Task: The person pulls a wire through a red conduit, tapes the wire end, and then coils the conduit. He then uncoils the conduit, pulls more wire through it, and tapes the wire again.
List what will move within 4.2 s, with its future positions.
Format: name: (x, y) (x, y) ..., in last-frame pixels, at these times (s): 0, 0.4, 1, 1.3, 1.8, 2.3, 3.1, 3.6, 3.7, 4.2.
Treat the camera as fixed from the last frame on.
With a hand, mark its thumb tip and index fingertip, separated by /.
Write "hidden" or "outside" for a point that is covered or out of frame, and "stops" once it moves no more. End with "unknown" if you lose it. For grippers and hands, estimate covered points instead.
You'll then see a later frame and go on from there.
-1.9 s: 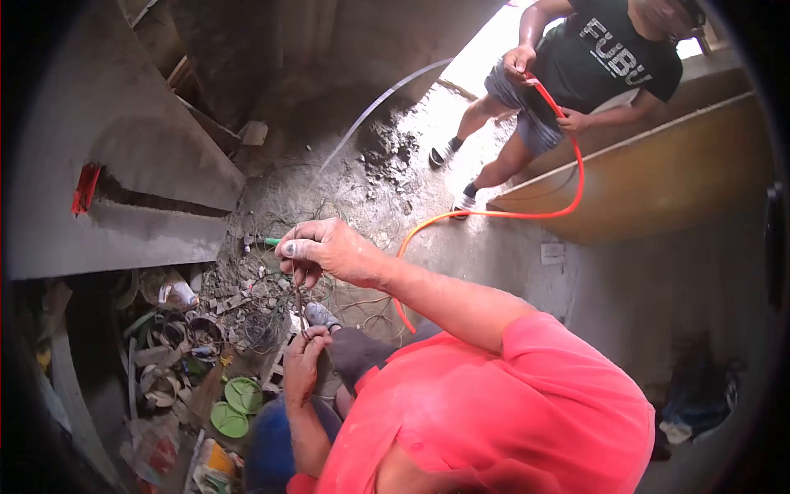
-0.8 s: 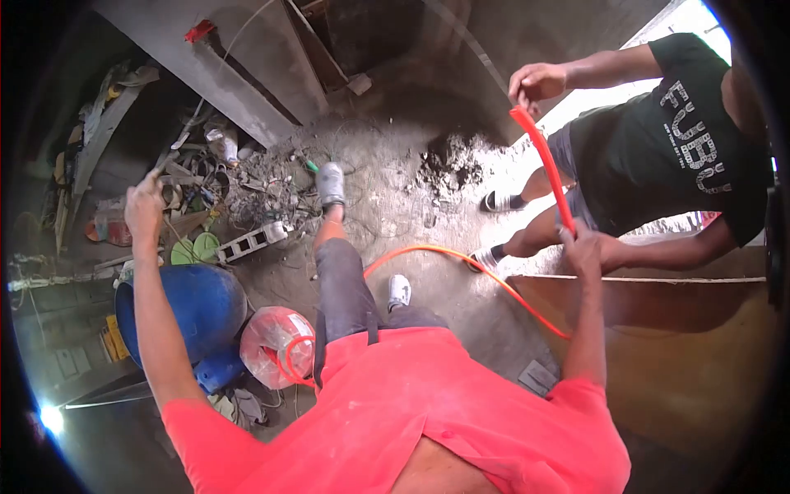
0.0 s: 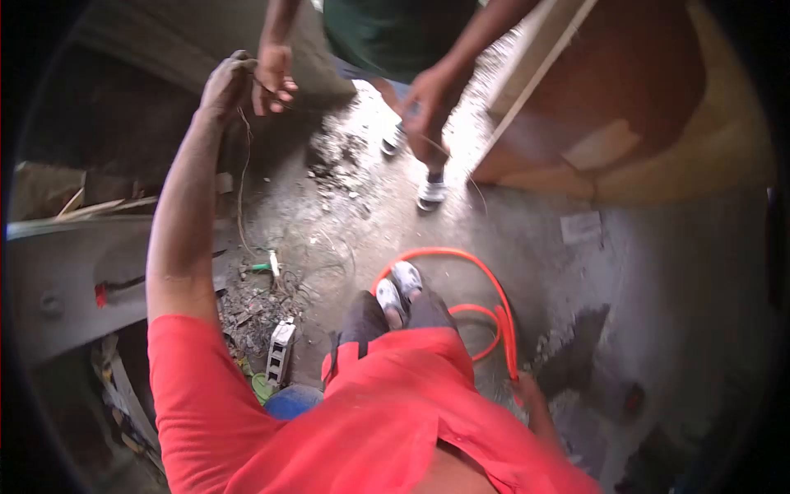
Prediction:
red flexible conduit: (457, 253) (464, 256) (446, 261) (438, 268) (391, 331) (377, 410) (432, 483) (491, 493) outside outside
thin metal pull wire: (438, 148) (474, 155) (548, 123) (548, 123) (548, 123) (548, 123) (548, 123) hidden hidden hidden
left hand: (249, 65)/(254, 64) (266, 55)/(270, 47) (359, 262)/(358, 253) (318, 379)/(315, 376) (411, 458)/(410, 455) (442, 467)/(423, 446) outside outside outside outside
right hand: (505, 378)/(509, 374) (504, 391)/(508, 385) (509, 382)/(513, 377) (532, 372)/(534, 367) (539, 375)/(544, 369) (428, 444)/(432, 438) outside outside outside outside

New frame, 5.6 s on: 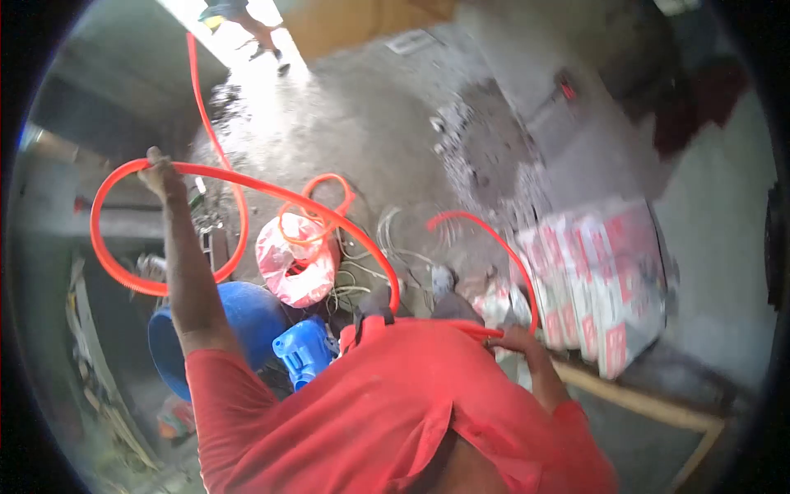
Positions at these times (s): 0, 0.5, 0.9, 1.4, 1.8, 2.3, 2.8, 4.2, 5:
red flexible conduit: (235, 177) (382, 212) (392, 219) (455, 258) (454, 385) (388, 396) (343, 368) (445, 432) (421, 428)
left hand: (154, 145)/(158, 156) (286, 112)/(271, 115) (334, 149)/(343, 152) (327, 238)/(347, 224) (390, 343)/(403, 322) (418, 416)/(433, 402) (353, 375)/(351, 370) (432, 437)/(458, 425) (414, 454)/(432, 429)
right hand: (485, 337)/(498, 332) (558, 437)/(572, 436) (515, 448)/(525, 450) (524, 418)/(526, 419) (513, 431)/(515, 428) (463, 447)/(463, 442) (449, 438)/(457, 430) (564, 474)/(548, 474) (456, 461)/(465, 451)

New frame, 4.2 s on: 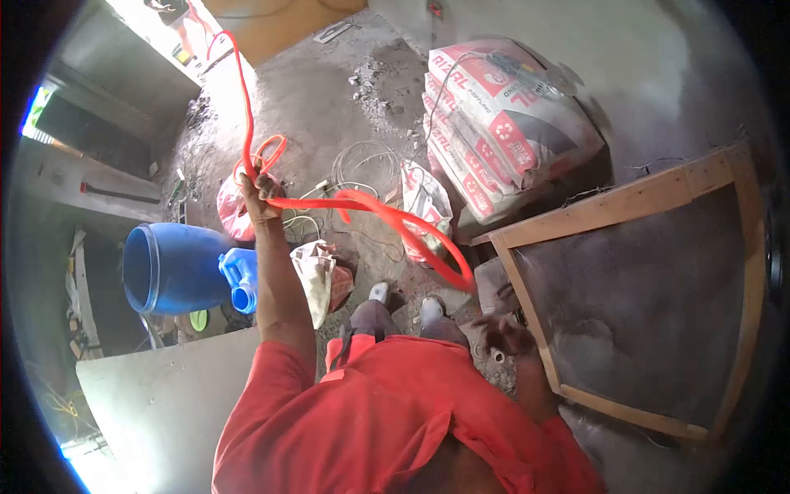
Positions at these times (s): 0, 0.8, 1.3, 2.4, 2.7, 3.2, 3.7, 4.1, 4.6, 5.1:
red flexible conduit: (251, 170) (243, 184) (218, 221) (371, 203) (366, 234) (326, 197) (358, 221) (369, 249) (362, 251) (394, 276)
thin metal pull wire: (212, 43) (212, 43) hidden hidden hidden hidden (500, 338) (552, 374) (517, 398) (521, 416)
left hand: (239, 173)/(258, 157) (230, 205)/(256, 193) (172, 193)/(184, 188) (406, 318)/(412, 311) (398, 267)/(400, 280) (376, 278)/(377, 290) (365, 311)/(376, 315) (443, 332)/(447, 339) (396, 329)/(400, 334) (472, 370)/(475, 370)
right hand: (500, 318)/(476, 326) (307, 273)/(320, 261) (381, 303)/(393, 296) (454, 346)/(464, 341) (462, 348)/(481, 327) (464, 319)/(459, 318) (501, 333)/(488, 340) (555, 381)/(545, 390) (575, 403)/(569, 411) (548, 427)/(544, 431)

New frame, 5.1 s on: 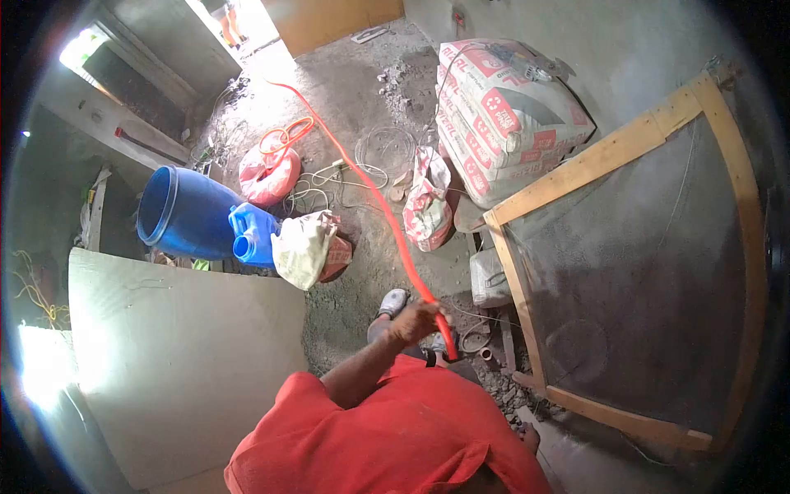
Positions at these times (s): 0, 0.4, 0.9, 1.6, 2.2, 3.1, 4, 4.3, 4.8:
red flexible conduit: (370, 188) (400, 180) (372, 178) (298, 181) (355, 192) (363, 201) (380, 236) (359, 252) (365, 250)
thin metal pull wire: (496, 401) (504, 384) (493, 365) (466, 371) (483, 392) (485, 371) (507, 396) (509, 412) (508, 418)
left hand: (437, 302)/(440, 304) (502, 337)/(502, 342) (459, 303)/(459, 307) (393, 264)/(391, 268) (425, 279)/(427, 287) (448, 309)/(451, 319) (494, 391)/(499, 391) (419, 310)/(432, 315) (406, 303)/(422, 312)
right hand: (526, 418)/(521, 423) (502, 374)/(508, 361) (496, 375)/(496, 378) (503, 436)/(512, 431) (490, 422)/(491, 405) (496, 382)/(499, 384) (512, 409)/(515, 401) (510, 419)/(514, 410) (512, 420)/(516, 409)

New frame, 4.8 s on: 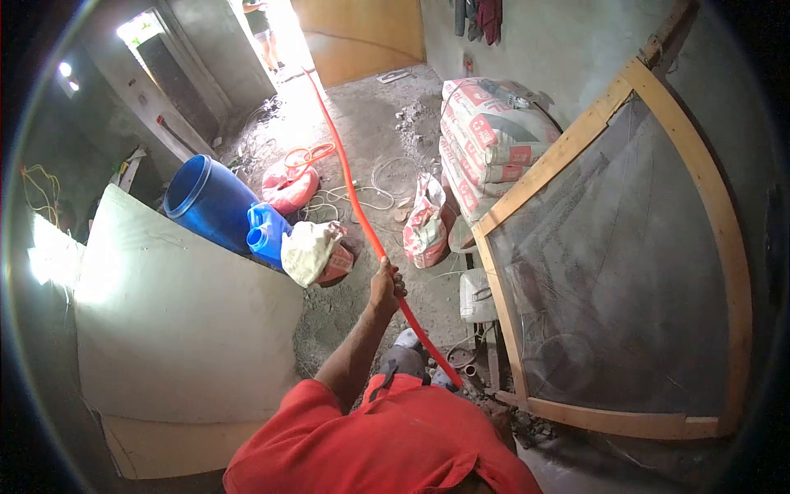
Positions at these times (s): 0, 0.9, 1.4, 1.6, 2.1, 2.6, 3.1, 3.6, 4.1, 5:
red flexible conduit: (355, 204) (357, 207) (370, 208) (402, 228) (406, 202) (365, 192) (386, 206) (398, 216) (377, 210) (395, 207)
thin metal pull wire: (478, 400) (480, 398) (482, 412) (489, 432) (470, 341) (468, 370) (486, 388) (496, 369) (483, 390) (470, 349)
left hand: (383, 253)/(396, 265) (378, 233)/(388, 246) (380, 234)/(388, 242) (449, 293)/(453, 297) (454, 281)/(457, 290) (424, 264)/(424, 271) (463, 333)/(466, 330) (492, 347)/(493, 347) (447, 319)/(450, 326) (467, 301)/(466, 310)
right hand: (480, 400)/(487, 393) (490, 414)/(499, 404) (497, 452)/(507, 442) (493, 465)/(502, 456) (474, 358)/(474, 354) (494, 420)/(502, 417) (492, 435)/(498, 431) (491, 376)/(489, 377) (512, 422)/(512, 425) (470, 351)/(466, 349)

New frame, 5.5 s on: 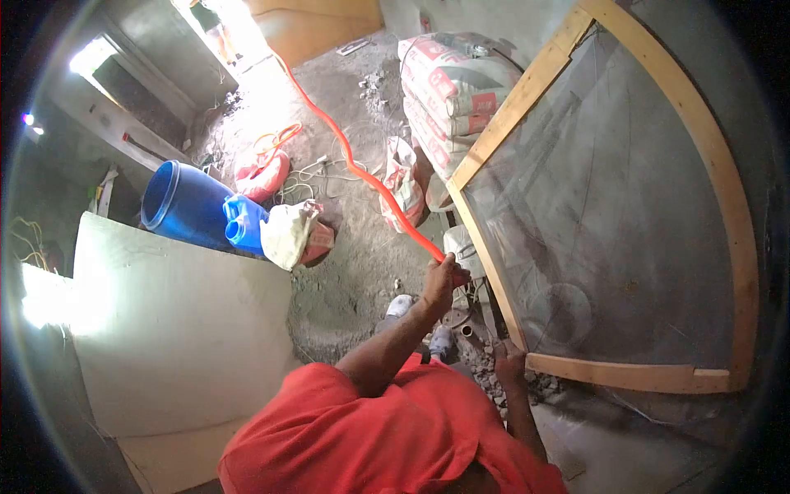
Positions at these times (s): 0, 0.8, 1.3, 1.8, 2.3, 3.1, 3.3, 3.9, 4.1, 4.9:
red flexible conduit: (358, 170) (358, 178) (372, 179) (339, 178) (328, 184) (296, 185) (289, 189) (364, 160) (364, 160) (347, 178)
thin metal pull wire: (484, 315) (478, 371) (453, 328) (468, 326) (502, 373) (481, 387) (459, 371) (462, 318) (431, 275) (461, 310)
left hand: (447, 247)/(453, 257) (380, 211)/(391, 219) (389, 210)/(402, 219) (366, 195)/(376, 204) (324, 176)/(334, 183) (266, 146)/(273, 152) (244, 138)/(252, 146) (459, 286)/(465, 286) (459, 296)/(464, 300) (394, 212)/(405, 221)
right hand: (497, 338)/(498, 344) (513, 432)/(517, 428) (449, 338)/(448, 328) (486, 346)/(488, 352) (511, 383)/(509, 388) (530, 417)/(531, 425) (526, 427)/(527, 435) (521, 413)/(521, 418) (520, 357)/(519, 358) (473, 319)/(473, 322)

